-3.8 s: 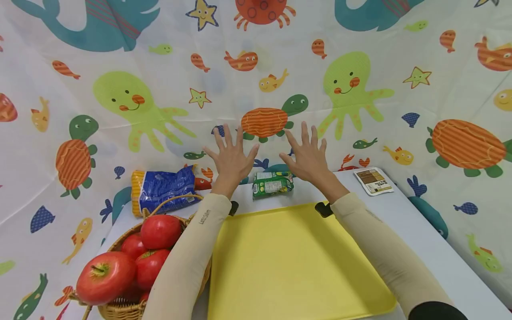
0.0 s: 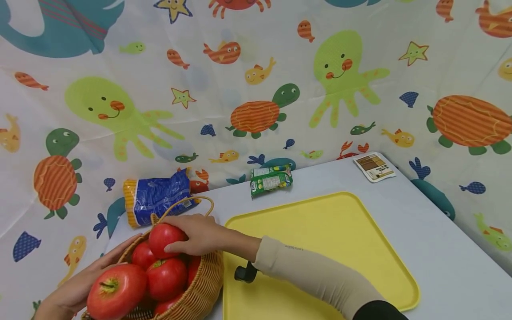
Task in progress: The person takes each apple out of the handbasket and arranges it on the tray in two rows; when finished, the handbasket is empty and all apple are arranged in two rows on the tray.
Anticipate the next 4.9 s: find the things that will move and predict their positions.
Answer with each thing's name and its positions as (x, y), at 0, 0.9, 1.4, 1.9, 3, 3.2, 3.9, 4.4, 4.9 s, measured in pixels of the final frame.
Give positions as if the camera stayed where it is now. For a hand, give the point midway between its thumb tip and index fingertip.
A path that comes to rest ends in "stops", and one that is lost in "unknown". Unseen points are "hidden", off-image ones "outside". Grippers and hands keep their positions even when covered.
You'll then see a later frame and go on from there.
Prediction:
red apple: (166, 241) (148, 248) (150, 245) (177, 225) (229, 224) stops
right hand: (155, 239) (141, 249) (144, 245) (171, 227) (224, 226) (225, 226) (228, 223) (224, 196) (158, 253)

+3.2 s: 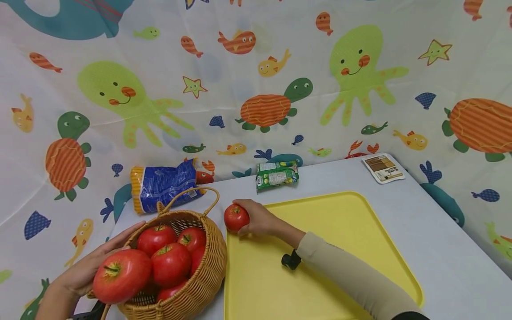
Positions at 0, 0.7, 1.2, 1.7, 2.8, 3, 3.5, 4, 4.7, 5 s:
red apple: (170, 265) (170, 265) (170, 265) (170, 265) (165, 265) (170, 260) (170, 259) (172, 251) (192, 217) (218, 203)
right hand: (230, 219) (233, 216) (231, 190) (165, 243) (149, 269) (154, 264) (159, 266) (158, 256) (179, 218) (208, 202)

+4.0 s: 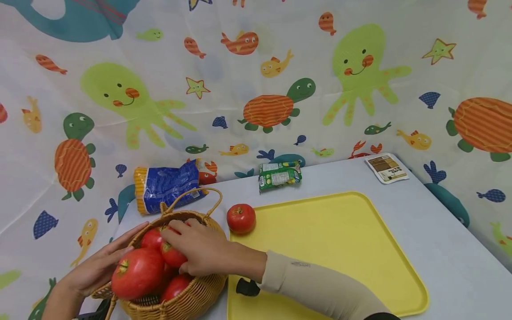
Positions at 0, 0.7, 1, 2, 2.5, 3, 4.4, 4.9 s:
red apple: (175, 251) (195, 217) (221, 203) (273, 205) (274, 210) stops
right hand: (162, 256) (182, 218) (211, 202) (267, 206) (268, 211) (268, 211) (161, 243) (135, 276)

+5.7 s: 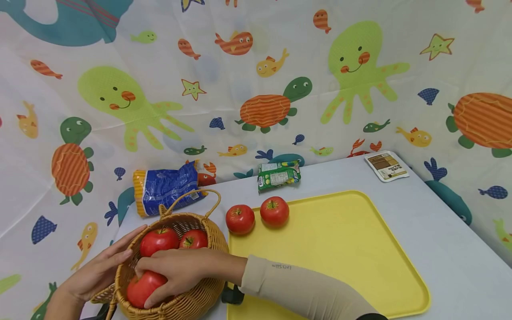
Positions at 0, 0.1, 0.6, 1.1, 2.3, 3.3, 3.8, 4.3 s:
red apple: (148, 290) (148, 290) (149, 278) (191, 227) (309, 196) (311, 204) stops
right hand: (137, 293) (138, 293) (137, 275) (180, 229) (303, 194) (306, 202) (306, 202) (280, 189)

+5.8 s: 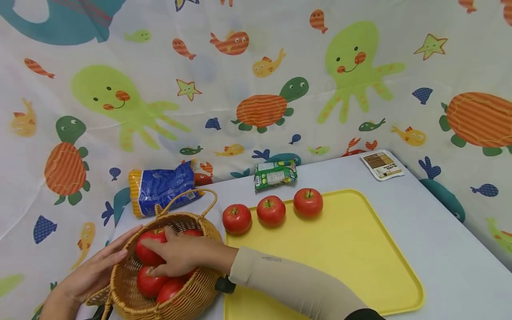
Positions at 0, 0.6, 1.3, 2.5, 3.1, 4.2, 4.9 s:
red apple: (153, 247) (149, 250) (148, 260) (150, 254) (191, 207) (329, 181) (346, 194)
right hand: (136, 260) (136, 264) (141, 264) (136, 257) (177, 207) (320, 178) (338, 191)

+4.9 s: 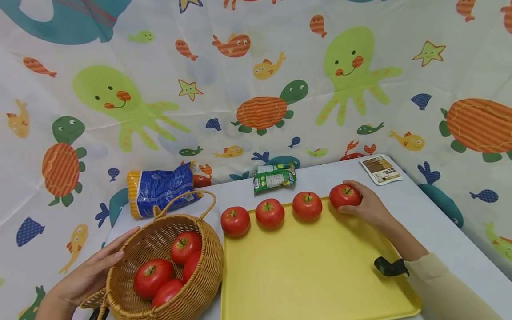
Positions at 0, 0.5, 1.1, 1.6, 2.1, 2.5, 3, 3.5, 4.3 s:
right hand: (337, 195) (337, 198) (336, 200) (322, 182) (211, 216) (155, 250) (160, 256) (165, 258) (173, 262)

